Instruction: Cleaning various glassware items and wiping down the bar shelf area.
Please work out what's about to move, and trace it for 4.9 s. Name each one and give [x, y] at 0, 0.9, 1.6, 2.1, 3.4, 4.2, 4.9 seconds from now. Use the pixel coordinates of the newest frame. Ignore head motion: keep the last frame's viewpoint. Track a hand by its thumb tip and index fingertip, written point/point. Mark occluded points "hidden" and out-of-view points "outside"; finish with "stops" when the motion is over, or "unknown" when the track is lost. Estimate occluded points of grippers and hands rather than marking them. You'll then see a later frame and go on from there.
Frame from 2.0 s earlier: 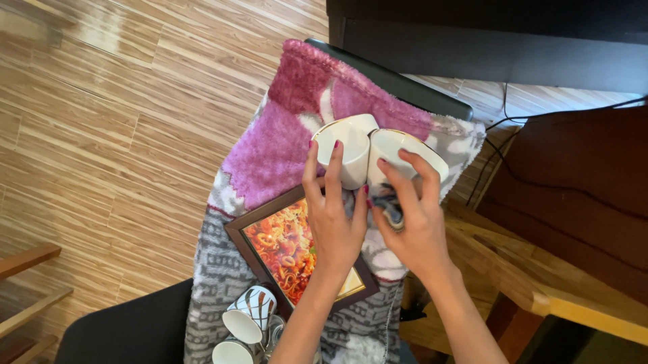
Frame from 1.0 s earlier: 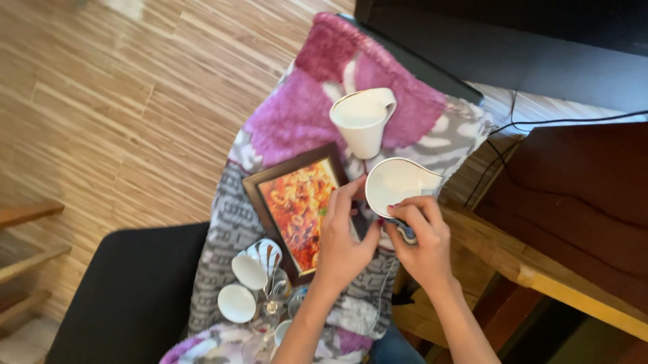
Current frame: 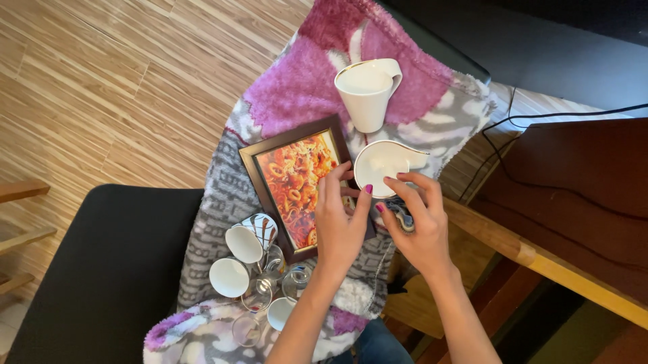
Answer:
white gold-rimmed mug: [386, 169] [366, 161] [386, 182] [363, 195] stops
gray and blue cleaning cloth: [401, 215] [379, 194] [414, 240] [458, 361] outside outside outside
left hand: [366, 189]/[349, 163] [350, 174]/[337, 155] [385, 222]/[378, 204] [432, 363]/[436, 330] outside outside outside
right hand: [384, 207]/[390, 181] [366, 190]/[364, 167] [398, 235]/[400, 207] [445, 347]/[444, 333] outside outside outside

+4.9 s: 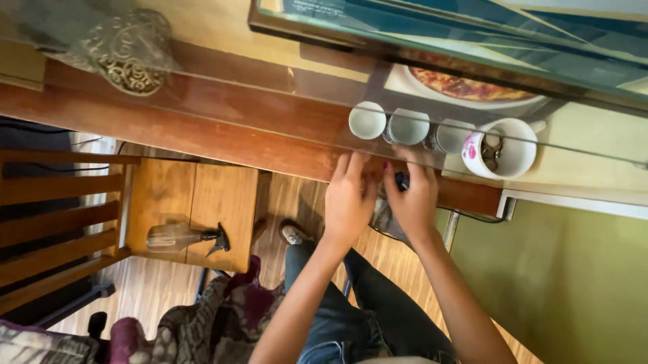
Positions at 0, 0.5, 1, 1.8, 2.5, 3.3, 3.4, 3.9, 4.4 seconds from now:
gray and blue cleaning cloth: [392, 202] [397, 189] [379, 190] outside outside outside stops
small cup with gold handle: [367, 121] [369, 130] [335, 144] outside outside outside outside outside outside
small patterned cup with silver handle: [407, 127] [414, 133] [386, 147] outside outside outside outside outside outside
left hand: [372, 178]/[370, 152] [381, 153]/[375, 130] [342, 167]/[344, 153] outside outside outside outside outside outside
right hand: [390, 166]/[396, 146] [399, 148]/[402, 134] [373, 168]/[378, 162] outside outside outside outside outside outside

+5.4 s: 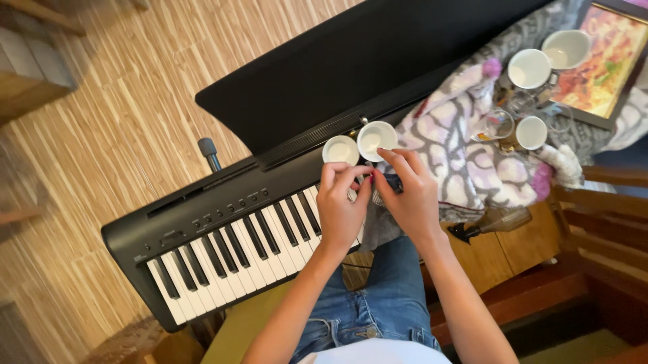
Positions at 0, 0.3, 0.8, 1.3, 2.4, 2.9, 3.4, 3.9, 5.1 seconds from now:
gray and blue cleaning cloth: [388, 188] [438, 216] [594, 329] outside outside outside outside hidden [409, 287]
small patterned cup with silver handle: [377, 141] [284, 117] stops
small patterned cup with silver handle: hidden hidden hidden outside outside outside outside outside [411, 241]
left hand: [370, 179]/[369, 168] [416, 192]/[422, 182] [586, 284]/[581, 282] outside outside outside outside outside [403, 270]/[400, 265]
right hand: [378, 173]/[382, 148] [433, 194]/[439, 173] [597, 302]/[629, 287] outside outside outside outside outside [401, 277]/[410, 262]

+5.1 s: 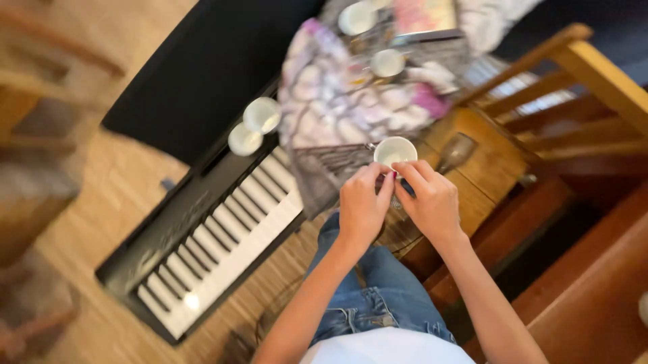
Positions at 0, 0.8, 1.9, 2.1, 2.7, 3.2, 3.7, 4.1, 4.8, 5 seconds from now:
gray and blue cleaning cloth: [404, 188] [248, 163] [203, 165] [204, 170] [328, 149] [422, 130] [462, 146] [526, 198] [629, 288] [624, 293]
small patterned cup with silver handle: [395, 155] [236, 138] [162, 132] [154, 158] [154, 158] [154, 158] [154, 158] hidden hidden hidden
left hand: [392, 174]/[389, 173] [238, 153]/[236, 154] [197, 155]/[189, 150] [207, 164]/[204, 163] [316, 165]/[316, 151] [399, 118]/[397, 118] [456, 157]/[452, 141] [517, 212]/[517, 189] [646, 278]/[635, 267] [646, 284]/[631, 274]
right hand: [395, 184]/[395, 166] [240, 158]/[235, 148] [198, 160]/[186, 142] [197, 161]/[188, 147] [319, 121]/[322, 119] [413, 140]/[413, 112] [463, 129]/[473, 123] [546, 188]/[547, 179] [638, 299]/outside [625, 297]/[646, 301]

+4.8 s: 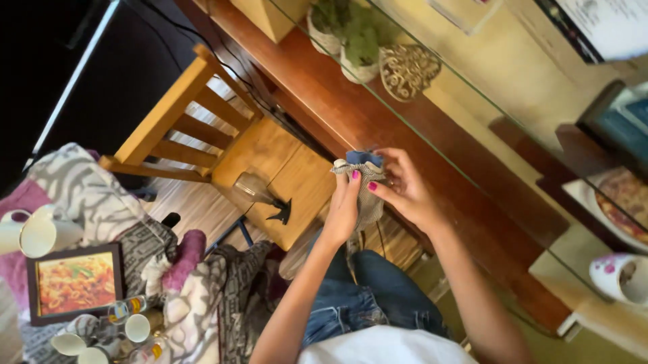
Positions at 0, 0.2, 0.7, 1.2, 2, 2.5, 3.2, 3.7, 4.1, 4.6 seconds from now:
gray and blue cleaning cloth: [364, 182] [372, 180] [384, 183] [425, 192] [456, 161] [410, 147] [378, 126] [389, 130] [359, 126] [365, 102]
left hand: [354, 174]/[353, 157] [362, 168]/[361, 158] [381, 149]/[390, 153] [416, 163]/[398, 153] [422, 168]/[428, 140] [398, 149]/[393, 118] [366, 138]/[360, 109] [353, 136]/[348, 108] [338, 136]/[336, 125] [341, 127]/[343, 110]
right hand: [372, 187]/[377, 154] [374, 185]/[384, 160] [404, 182]/[407, 165] [432, 191]/[432, 175] [432, 165]/[477, 155] [392, 163]/[409, 138] [374, 131]/[398, 110] [386, 118]/[405, 102] [352, 145]/[358, 114] [358, 112]/[376, 91]

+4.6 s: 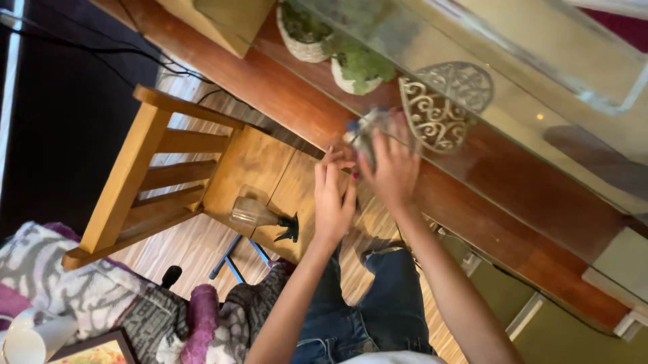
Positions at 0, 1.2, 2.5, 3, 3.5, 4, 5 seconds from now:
gray and blue cleaning cloth: [373, 138] [517, 207] [536, 221] [607, 231] [578, 266] outside [572, 277]
left hand: [351, 180]/[349, 160] [449, 187]/[440, 150] [534, 235]/[525, 221] [568, 257]/[559, 232] [568, 276]/[572, 264] outside [573, 307]/[587, 295]
right hand: [366, 150]/[383, 122] [499, 209]/[526, 197] [522, 236]/[552, 213] [599, 206]/[617, 212] [564, 277]/[594, 258] [629, 321]/outside [561, 290]/[591, 276]

